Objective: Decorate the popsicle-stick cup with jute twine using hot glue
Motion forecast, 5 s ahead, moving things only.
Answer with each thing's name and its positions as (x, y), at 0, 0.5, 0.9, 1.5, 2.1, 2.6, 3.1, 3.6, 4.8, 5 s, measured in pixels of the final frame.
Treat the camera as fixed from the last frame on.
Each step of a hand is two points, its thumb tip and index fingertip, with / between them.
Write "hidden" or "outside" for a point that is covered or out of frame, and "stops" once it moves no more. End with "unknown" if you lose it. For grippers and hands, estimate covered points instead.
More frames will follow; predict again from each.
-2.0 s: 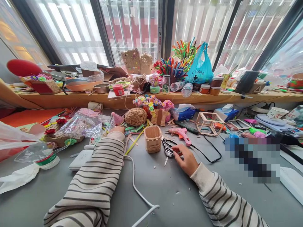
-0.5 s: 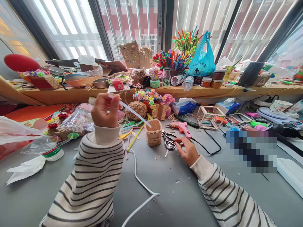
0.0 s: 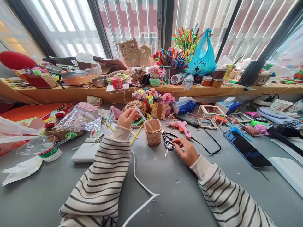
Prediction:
translucent glue stick: hidden hidden hidden hidden hidden hidden hidden hidden (123, 118) (99, 104)
left hand: (138, 110)/(138, 112) (155, 141)/(152, 125) (155, 140)/(152, 127) (143, 129)/(139, 121) (137, 129)/(135, 133) (124, 131)/(121, 129) (124, 126)/(122, 123) (121, 125)/(118, 123) (122, 118)/(121, 119) (105, 105)/(103, 107)

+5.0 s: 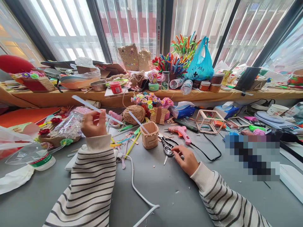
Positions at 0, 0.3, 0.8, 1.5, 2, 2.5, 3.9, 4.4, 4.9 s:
popsicle-stick cup: (150, 136) (150, 136) (150, 136) (150, 136) (150, 135) (150, 132) (144, 133) (149, 137) (150, 137)
translucent glue stick: (139, 122) (139, 122) (139, 122) (139, 122) (138, 118) (138, 119) (130, 120) (138, 122) (139, 121)
translucent glue stick: (97, 110) (127, 114) (141, 120) (143, 121) (140, 117) (140, 119) (132, 119) (139, 121) (140, 120)
small silver scissors: (167, 156) (167, 156) (167, 156) (167, 156) (167, 156) (167, 156) (167, 156) (167, 156) (168, 165)
left hand: (103, 111)/(102, 112) (128, 112)/(126, 113) (141, 121)/(135, 118) (147, 129)/(144, 122) (148, 131)/(146, 125) (151, 136)/(144, 121) (146, 132)/(137, 123) (151, 137)/(143, 125) (151, 138)/(144, 125)
right hand: (175, 151)/(171, 152) (174, 152)/(171, 153) (174, 153)/(170, 153) (174, 153)/(170, 152) (174, 153)/(170, 152) (178, 150)/(173, 150) (168, 156)/(168, 159) (163, 158)/(165, 159) (168, 162)/(170, 164)

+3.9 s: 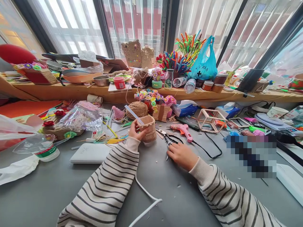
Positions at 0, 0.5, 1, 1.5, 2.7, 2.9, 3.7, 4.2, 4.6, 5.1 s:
popsicle-stick cup: (147, 129) (152, 133) (153, 134) (153, 134) (153, 134) (153, 134) (154, 135) (154, 135) (151, 134) (152, 132)
translucent glue stick: (134, 115) (142, 117) (143, 117) (142, 118) (143, 118) (143, 118) (143, 118) (144, 120) (138, 116) (142, 119)
translucent glue stick: (135, 115) (143, 117) (144, 116) (143, 117) (144, 117) (144, 118) (146, 118) (146, 120) (139, 116) (144, 118)
small silver scissors: (168, 155) (168, 155) (170, 161) (171, 155) (166, 110) (157, 116) (155, 122) hidden hidden hidden
left hand: (149, 128)/(140, 119) (154, 133)/(146, 121) (154, 134)/(146, 121) (155, 134)/(147, 122) (156, 136)/(147, 122) (156, 136)/(148, 122) (155, 136)/(147, 122) (157, 139)/(151, 125) (150, 127)/(149, 125) (154, 136)/(144, 121)
right hand: (170, 153)/(170, 155) (165, 154)/(167, 155) (170, 158)/(171, 160) (171, 154)/(171, 154) (168, 117)/(169, 117) (163, 119)/(163, 118) (161, 117)/(158, 115) (169, 127)/(168, 127) (171, 127)/(171, 130) (172, 126)/(171, 129)

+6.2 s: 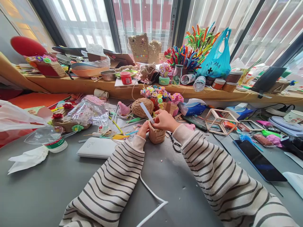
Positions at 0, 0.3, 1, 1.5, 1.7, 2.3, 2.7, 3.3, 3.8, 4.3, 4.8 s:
popsicle-stick cup: (157, 133) (158, 131) (157, 133) (157, 133) (157, 133) (158, 130) (156, 130) (156, 130) (156, 129) (148, 124) (147, 122)
translucent glue stick: (147, 113) (152, 110) (149, 102) (137, 103) (143, 109) (147, 111) hidden hidden hidden hidden hidden
translucent glue stick: (148, 113) (155, 110) (151, 103) (140, 102) (149, 112) hidden hidden hidden hidden (151, 141) (151, 141)
small silver scissors: hidden hidden hidden hidden hidden (171, 114) (176, 147) (174, 151) (172, 155) stops
left hand: (149, 119)/(154, 120) (150, 120)/(155, 120) (147, 121)/(145, 120) (142, 121)/(143, 124) (144, 123)/(143, 121) (160, 134)/(150, 117) (159, 131)/(152, 121) (153, 123)/(153, 124) (151, 123)/(153, 122) (138, 118)/(146, 117) (144, 119)/(147, 118)
right hand: (154, 125)/(155, 126) (155, 116)/(156, 117) (145, 108)/(147, 110) (156, 123)/(152, 123) (156, 124)/(153, 124) (179, 110)/(179, 110) (179, 137)/(180, 138) (177, 144)/(176, 144) (176, 143)/(175, 144) (177, 142)/(174, 143) (179, 141)/(177, 142)

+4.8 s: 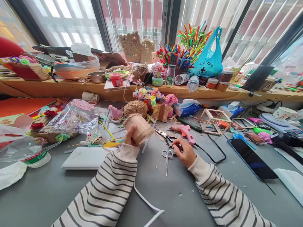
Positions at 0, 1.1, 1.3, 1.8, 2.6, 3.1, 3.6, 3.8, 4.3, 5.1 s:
popsicle-stick cup: (139, 129) (155, 140) (155, 140) (155, 140) (155, 140) (155, 140) (161, 134) (159, 133) (156, 147) (145, 147)
piece of jute twine: hidden hidden hidden hidden (124, 120) (134, 125) (166, 114) (171, 110) (165, 116) (166, 118)
left hand: (136, 125)/(140, 122) (113, 144)/(110, 137) (111, 144)/(107, 139) (108, 141)/(102, 143) (129, 135)/(130, 137) (136, 124)/(137, 127) (163, 146)/(162, 140) (166, 144)/(162, 139) (151, 138)/(149, 137) (140, 136)/(140, 136)
right hand: (174, 145)/(173, 146) (173, 147)/(170, 147) (173, 147)/(171, 147) (174, 147)/(171, 147) (149, 153)/(148, 142) (148, 140)/(147, 135) (177, 114)/(174, 112) (183, 109)/(180, 107) (184, 111)/(181, 111) (181, 118)/(180, 122)

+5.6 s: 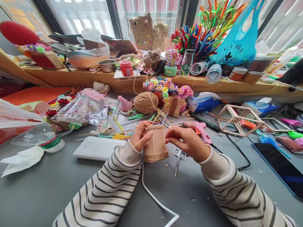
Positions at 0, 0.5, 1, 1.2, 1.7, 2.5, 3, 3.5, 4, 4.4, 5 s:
popsicle-stick cup: (155, 144) (156, 143) (157, 143) (157, 143) (156, 141) (156, 139) (156, 139) (156, 138) (157, 138) (157, 139) (152, 132)
piece of jute twine: (160, 130) (159, 138) (160, 139) (160, 138) (159, 137) (159, 136) (160, 136) (158, 136) (159, 137) (161, 138) (168, 132)
left hand: (153, 132)/(152, 128) (160, 140)/(156, 126) (162, 141)/(155, 124) (161, 140)/(154, 124) (160, 138)/(150, 124) (157, 137)/(147, 123) (160, 138)/(148, 123) (159, 138)/(148, 123) (158, 137)/(150, 121) (160, 138)/(150, 121) (157, 138)/(146, 123)
right hand: (166, 140)/(166, 141) (164, 137)/(165, 140) (163, 137)/(163, 139) (163, 137)/(162, 137) (163, 137)/(163, 140) (163, 137)/(163, 138) (164, 138)/(162, 139) (163, 140)/(161, 139) (163, 138)/(161, 139) (163, 138)/(162, 140) (169, 131)/(169, 131)

